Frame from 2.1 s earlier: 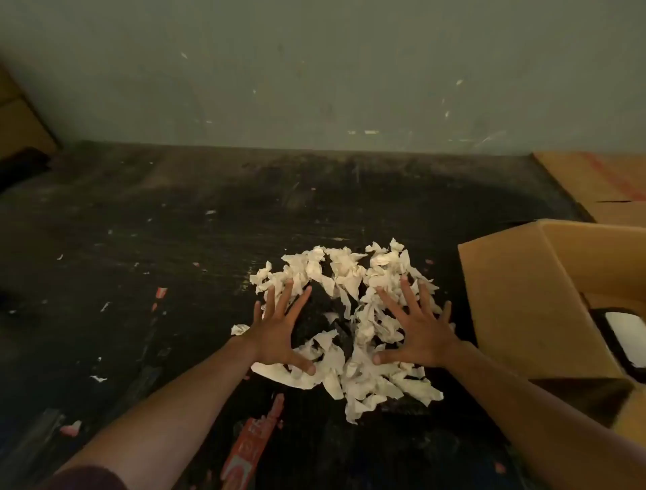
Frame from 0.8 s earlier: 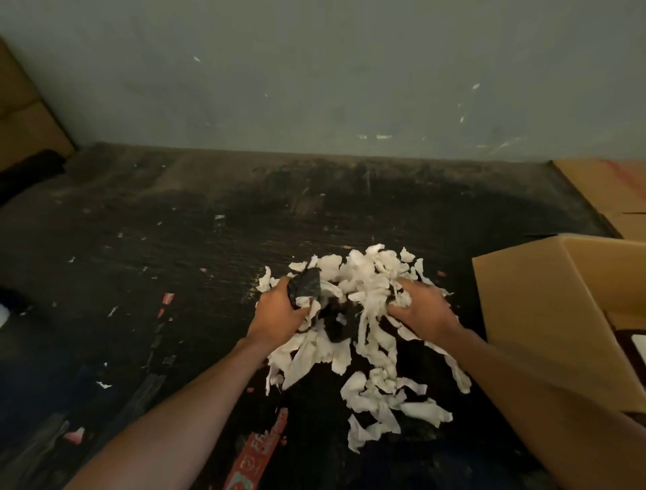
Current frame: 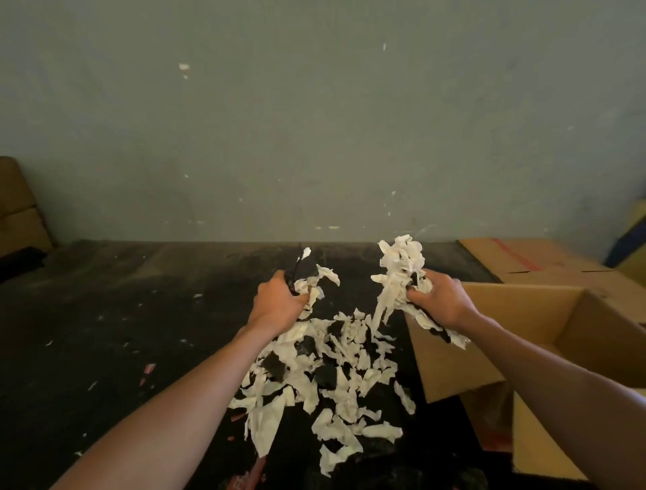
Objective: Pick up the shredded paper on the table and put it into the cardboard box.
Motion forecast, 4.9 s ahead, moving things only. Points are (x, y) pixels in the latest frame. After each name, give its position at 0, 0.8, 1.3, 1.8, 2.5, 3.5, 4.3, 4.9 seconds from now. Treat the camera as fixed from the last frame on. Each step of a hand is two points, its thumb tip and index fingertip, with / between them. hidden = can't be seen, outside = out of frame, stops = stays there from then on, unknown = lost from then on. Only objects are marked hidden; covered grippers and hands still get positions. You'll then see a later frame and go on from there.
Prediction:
handful of shredded paper with black scrap: (308, 286) (493, 288) (502, 327) (486, 355) (490, 352) (486, 353) hidden hidden
large handful of white shredded paper: (401, 275) (542, 291) (538, 324) (523, 343) (517, 338) stops
left hand: (312, 289)/(299, 281) (507, 283)/(482, 276) (538, 324)/(483, 312) (527, 356)/(477, 358) (518, 341)/(507, 333) (525, 414)/(509, 417) (467, 357)/(441, 324) outside
right hand: (404, 291)/(412, 284) (563, 304)/(555, 291) (555, 310)/(535, 314) (553, 334)/(538, 323) (547, 342)/(527, 320) (606, 400)/(596, 400) (507, 352)/(496, 320) outside/(419, 469)

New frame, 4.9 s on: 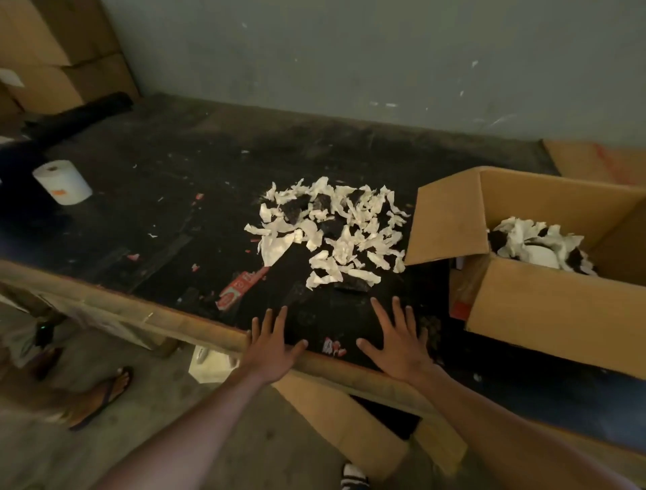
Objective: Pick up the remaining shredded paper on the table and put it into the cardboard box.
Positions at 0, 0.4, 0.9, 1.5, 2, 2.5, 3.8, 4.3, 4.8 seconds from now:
handful of shredded paper with wide strip: hidden hidden hidden (291, 227) (297, 221) (289, 232) (276, 194) (285, 171) (432, 149)
handful of shredded paper with black wrap: hidden hidden hidden (332, 220) (334, 221) (330, 237) (361, 191) (420, 168) (576, 167)
left hand: (306, 336)/(282, 303) (292, 301)/(262, 267) (266, 225)/(258, 211) (296, 203)/(290, 196) (310, 186)/(307, 185) (300, 251)/(312, 211) (284, 193)/(273, 191) (297, 166)/(281, 166) (457, 138)/(435, 135)
right hand: (356, 340)/(374, 297) (331, 292)/(357, 259) (333, 217)/(347, 202) (353, 207)/(360, 208) (342, 179)/(342, 183) (315, 248)/(320, 220) (357, 193)/(359, 193) (416, 173)/(421, 177) (572, 175)/(585, 188)

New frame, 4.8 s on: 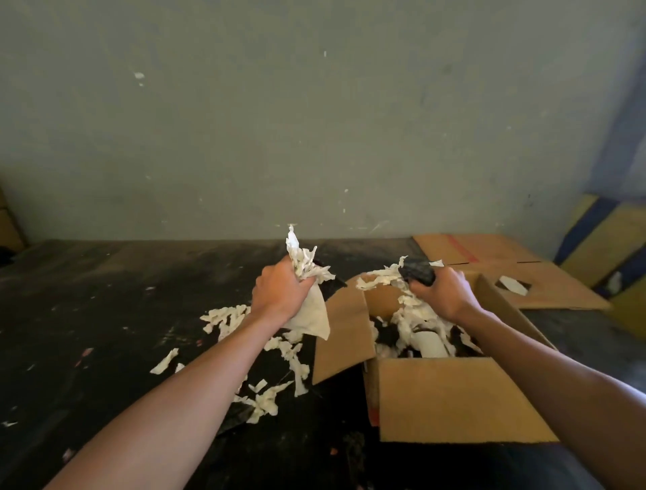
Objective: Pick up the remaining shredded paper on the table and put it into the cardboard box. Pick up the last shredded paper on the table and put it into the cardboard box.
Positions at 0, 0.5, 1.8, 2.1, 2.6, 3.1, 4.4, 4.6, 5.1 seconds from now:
handful of shredded paper with wide strip: (306, 281) (407, 294) (417, 347) (417, 345) (419, 353) (426, 359) (431, 338) (431, 338) hidden
handful of shredded paper with black wrap: (412, 278) (461, 294) (459, 335) (454, 334) (446, 344) (462, 338) (462, 332) (462, 332) hidden
left hand: (321, 271)/(307, 269) (423, 285)/(412, 291) (414, 359)/(408, 357) (427, 324)/(409, 307) (427, 325)/(411, 317) (426, 350)/(403, 336) (349, 330)/(331, 306) (295, 386)/(274, 357) outside/(190, 468)
right hand: (412, 283)/(422, 292) (462, 297)/(465, 295) (464, 345)/(462, 341) (434, 321)/(432, 310) (438, 339)/(432, 323) (466, 356)/(459, 354) (386, 328)/(386, 296) (342, 373)/(340, 333) outside/(297, 423)

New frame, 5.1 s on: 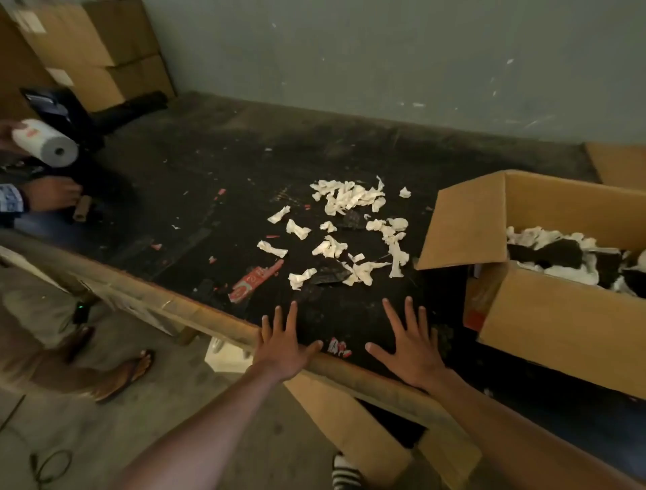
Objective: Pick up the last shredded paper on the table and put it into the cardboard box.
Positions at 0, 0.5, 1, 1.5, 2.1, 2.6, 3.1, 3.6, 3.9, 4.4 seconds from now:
handful of white shredded paper: hidden hidden hidden (311, 238) (312, 244) (311, 243) (304, 243) (301, 257) (308, 249) (307, 243)
shredded paper with black bubble wrap: hidden hidden hidden (331, 246) (339, 254) (343, 255) (338, 254) (342, 264) (346, 264) (350, 271)
left hand: (322, 337)/(291, 299) (300, 272)/(281, 250) (279, 233)/(268, 218) (296, 220)/(302, 218) (327, 206)/(332, 207) (335, 173)/(333, 172) (321, 181)/(334, 191) (286, 272)/(306, 229) (303, 246)/(306, 232) (298, 240)/(300, 225)
right hand: (365, 344)/(387, 297) (325, 271)/(343, 245) (374, 234)/(394, 223) (345, 230)/(356, 220) (359, 207)/(357, 205) (398, 178)/(404, 178) (337, 191)/(331, 190) (311, 267)/(319, 224) (317, 251)/(326, 231) (334, 253)/(341, 243)

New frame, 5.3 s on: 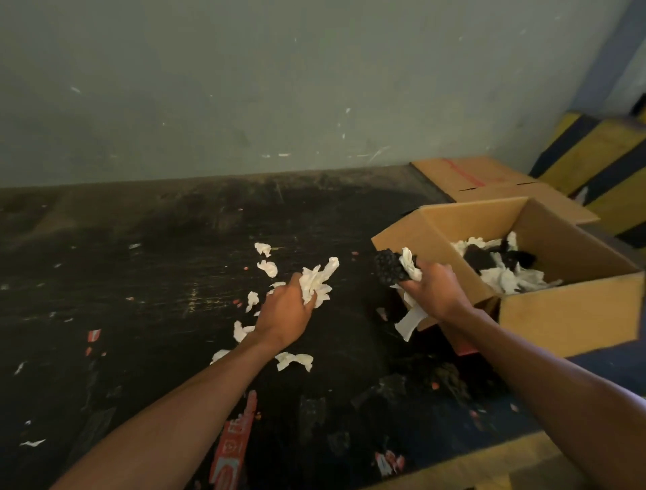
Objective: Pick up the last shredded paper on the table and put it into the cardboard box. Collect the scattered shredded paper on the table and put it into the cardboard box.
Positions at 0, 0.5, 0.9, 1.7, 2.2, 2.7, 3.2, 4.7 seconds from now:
handful of white shredded paper: (316, 283) (478, 247) (522, 218) (470, 234) (457, 249) (465, 246) (465, 246) hidden
shredded paper with black bubble wrap: (401, 275) (544, 259) (582, 229) (513, 255) (490, 293) (500, 291) (506, 292) hidden
left hand: (313, 289)/(299, 270) (486, 254)/(463, 246) (531, 223)/(517, 223) (489, 246)/(460, 226) (486, 265)/(454, 254) (503, 276)/(470, 266) (524, 293)/(502, 301) (394, 458)/(335, 436)
right hand: (397, 279)/(404, 276) (570, 271)/(578, 272) (609, 234)/(618, 239) (523, 230)/(511, 214) (488, 256)/(481, 244) (524, 273)/(504, 262) (556, 295)/(544, 298) (427, 417)/(405, 366)

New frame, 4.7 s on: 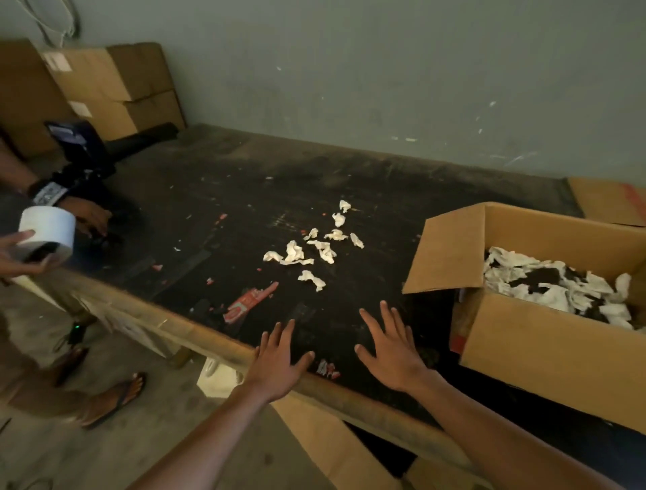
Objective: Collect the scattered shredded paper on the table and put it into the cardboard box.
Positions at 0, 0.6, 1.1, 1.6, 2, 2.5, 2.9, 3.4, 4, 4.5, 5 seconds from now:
small wad of white paper scraps: (291, 255) (291, 255) (294, 237) (298, 236) (300, 234) (305, 246) (299, 264) (318, 235) (306, 238) (292, 217) (308, 235)
bunch of white paper scraps: (328, 245) (328, 245) (328, 245) (331, 228) (326, 246) (322, 269) (326, 275) (347, 226) (360, 219) (358, 210) (419, 227)
left hand: (313, 348)/(289, 316) (309, 314)/(283, 277) (313, 252)/(297, 225) (311, 249)/(301, 225) (306, 255)/(301, 222) (307, 263)/(317, 244) (303, 261)/(301, 259) (320, 234)/(320, 221) (309, 233)/(307, 240) (297, 212)/(297, 225) (317, 228)/(316, 248)
right hand: (355, 343)/(363, 305) (317, 303)/(334, 276) (345, 209)/(354, 205) (325, 217)/(325, 220) (315, 252)/(325, 233) (313, 274)/(318, 265) (321, 280)/(328, 273) (346, 232)/(343, 234) (362, 226)/(357, 230) (362, 219)/(357, 225) (420, 233)/(420, 248)

